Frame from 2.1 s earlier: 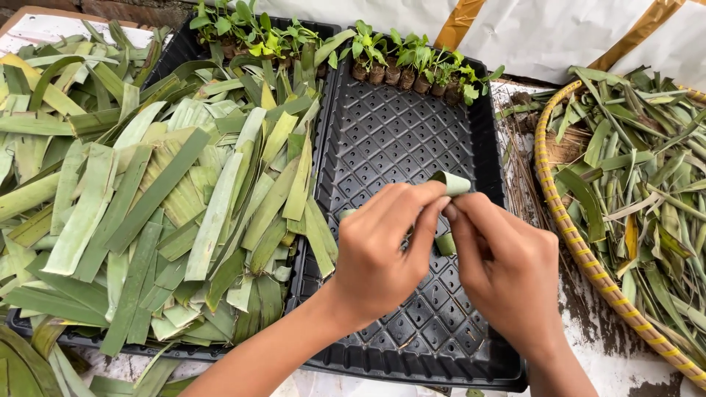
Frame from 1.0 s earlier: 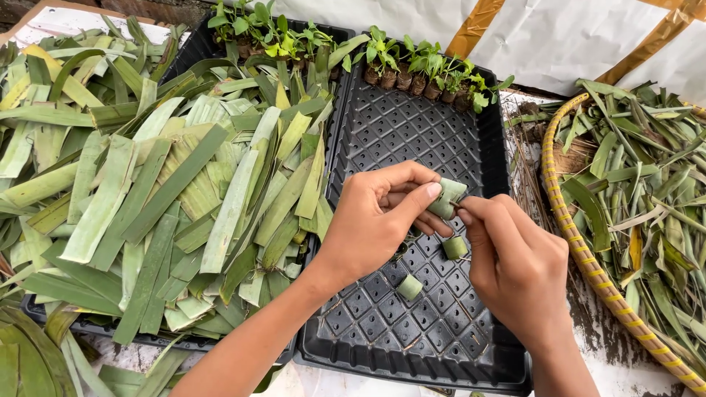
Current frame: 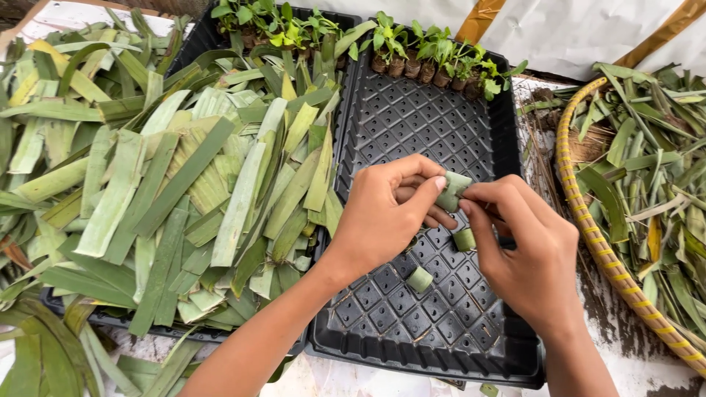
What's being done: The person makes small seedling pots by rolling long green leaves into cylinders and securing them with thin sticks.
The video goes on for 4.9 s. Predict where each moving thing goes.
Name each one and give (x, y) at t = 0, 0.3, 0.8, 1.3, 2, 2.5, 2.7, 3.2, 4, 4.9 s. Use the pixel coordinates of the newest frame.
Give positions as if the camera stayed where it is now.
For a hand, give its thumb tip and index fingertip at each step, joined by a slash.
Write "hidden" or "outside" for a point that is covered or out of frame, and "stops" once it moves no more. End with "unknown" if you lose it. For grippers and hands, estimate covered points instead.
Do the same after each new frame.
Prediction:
pale green rolled leaf pot: (453, 191) (457, 186) (455, 178) (453, 181) (457, 189) (438, 167) (456, 183) (469, 187) (460, 212) (388, 212)
thin brown stick: (459, 197) (466, 192) hidden hidden (466, 198) (486, 208) (485, 216) hidden hidden hidden
left hand: (445, 181)/(447, 195) (445, 186)/(458, 188) (458, 192)/(459, 193) (462, 197)/(461, 196) (458, 194)/(463, 188) (443, 175)/(442, 177) (463, 187)/(464, 189) (469, 201)/(479, 184) (429, 178)/(445, 170) (299, 227)/(308, 214)
right hand: (471, 200)/(467, 202) (480, 192)/(473, 199) (474, 191)/(474, 206) (482, 192)/(476, 203) (476, 199)/(479, 214) (496, 189)/(493, 202) (488, 193)/(491, 199) (484, 198)/(488, 201) (475, 221)/(472, 225) (438, 260)/(435, 263)

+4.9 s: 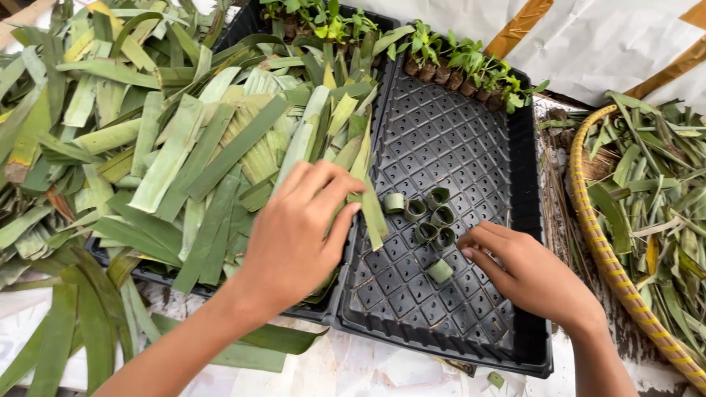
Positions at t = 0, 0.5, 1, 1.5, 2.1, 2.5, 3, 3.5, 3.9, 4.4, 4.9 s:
narrow green leaf strip for a pot: hidden hidden hidden hidden hidden (238, 138) (220, 145) (364, 163) (331, 178) (353, 171) (470, 185)
thin pale leaf sliver: hidden hidden hidden hidden hidden (290, 153) (289, 166) (268, 165) stops
olive green leaf strip: hidden hidden hidden hidden hidden hidden hidden (325, 225) (320, 225) (319, 211) (318, 197)
left hand: (353, 204)/(361, 193) (287, 216)/(292, 196) (256, 202)/(264, 173) (255, 189)/(249, 157) (277, 185)/(267, 175) (242, 143)/(240, 137) (226, 133)/(227, 132) (337, 192)/(322, 204) (321, 191)/(308, 201) (289, 173)/(292, 160) (444, 212)/(436, 224)
right hand: (466, 252)/(459, 255) (342, 197)/(327, 171) (333, 175)/(317, 174) (346, 183)/(325, 182) (336, 187)/(319, 182) (350, 176)/(352, 148) (332, 195)/(326, 167) (396, 159)/(399, 138) (361, 171)/(361, 168) (381, 170)/(374, 161) (524, 178)/(502, 149)

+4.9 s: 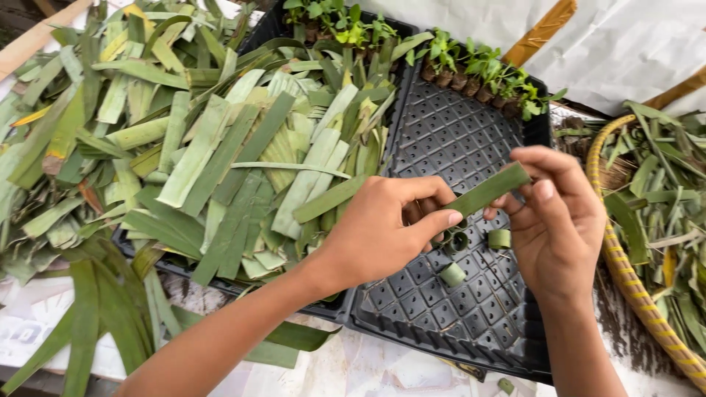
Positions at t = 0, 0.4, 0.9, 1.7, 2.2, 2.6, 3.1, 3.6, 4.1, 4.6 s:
narrow green leaf strip for a pot: (485, 191) (513, 228) (505, 210) (495, 201) (496, 196) (509, 203) (535, 201) (499, 182) (496, 183) (501, 179)
left hand: (459, 216)/(451, 228) (521, 206)/(530, 219) (509, 202)/(515, 207) (485, 183)/(502, 194) (493, 187)/(505, 181) (493, 197)/(511, 197) (526, 216)/(532, 204) (491, 189)/(493, 183) (482, 187)/(491, 181) (495, 185)/(500, 180)
right hand: (540, 185)/(518, 156) (542, 206)/(536, 202) (522, 211)/(517, 198) (504, 208)/(511, 198) (492, 222)/(505, 203) (495, 222)/(509, 215) (528, 215)/(532, 224) (483, 265)/(507, 263) (510, 245)/(502, 243) (513, 196)/(500, 196)

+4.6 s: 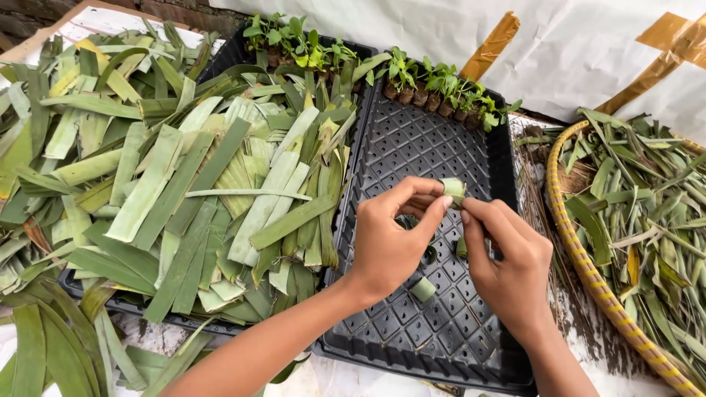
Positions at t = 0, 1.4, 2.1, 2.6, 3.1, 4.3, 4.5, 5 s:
narrow green leaf strip for a pot: (452, 191) (458, 200) (452, 218) (454, 215) (452, 221) (458, 210) (461, 214) (461, 217)
thin brown stick: (459, 207) (460, 212) (459, 222) (462, 220) (457, 224) hidden hidden hidden
left hand: (445, 198)/(450, 192) (450, 209)/(454, 200) (447, 213)/(450, 216) (449, 207)/(456, 214) (449, 213)/(456, 218) (463, 224)/(449, 230) (463, 226)/(453, 233) (465, 231)/(455, 244)
right hand: (465, 207)/(453, 207) (471, 220)/(462, 222) (472, 232)/(464, 229) (477, 228)/(470, 224) (480, 237)/(463, 228) (471, 226)/(467, 234) (470, 230)/(469, 240) (473, 231)/(470, 241)

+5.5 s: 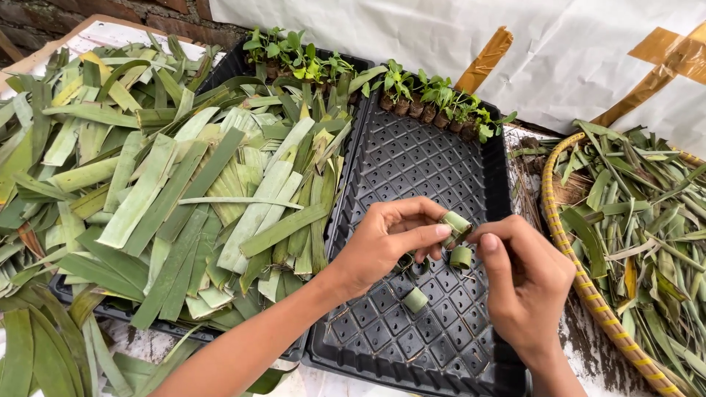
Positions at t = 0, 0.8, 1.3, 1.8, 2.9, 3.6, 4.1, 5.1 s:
narrow green leaf strip for a pot: (455, 226) (447, 227) (430, 238) stops
left hand: (450, 235)/(455, 229) (432, 226)/(439, 220) (424, 230)/(430, 224) (427, 236)/(433, 234) (246, 244)/(231, 238) (191, 213)/(173, 171) (195, 219)/(197, 174) (430, 279)/(434, 287)
right hand: (488, 234)/(470, 244) (459, 228)/(455, 231) (461, 233)/(461, 245) (455, 258)/(452, 268) (282, 235)/(283, 218) (281, 235)/(282, 217) (283, 234)/(285, 156) (495, 249)/(511, 253)

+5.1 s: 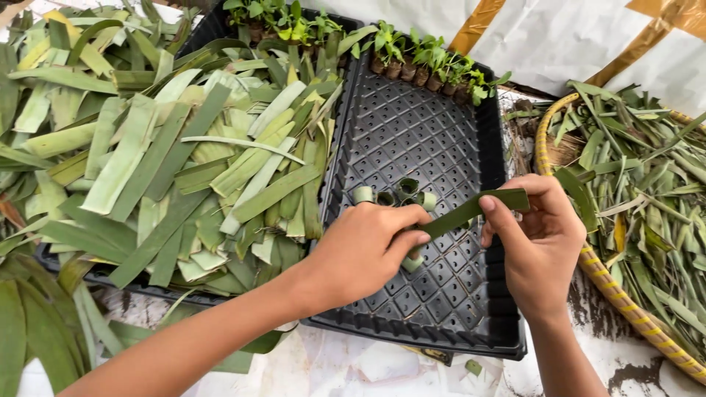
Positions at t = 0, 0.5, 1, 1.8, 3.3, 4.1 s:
wide dark green leaf strip for a pot: (469, 211) (490, 213) (480, 191) (453, 193) (454, 175) (446, 178)
left hand: (423, 232)/(427, 240) (496, 223)/(495, 222) (468, 199)/(475, 198) (450, 188)/(465, 176) (445, 186)/(451, 183) (438, 180)/(445, 175)
right hand: (487, 199)/(502, 202) (514, 199)/(508, 191) (512, 200)/(514, 171) (446, 216)/(455, 191) (465, 226)/(467, 218) (450, 257)/(456, 251)

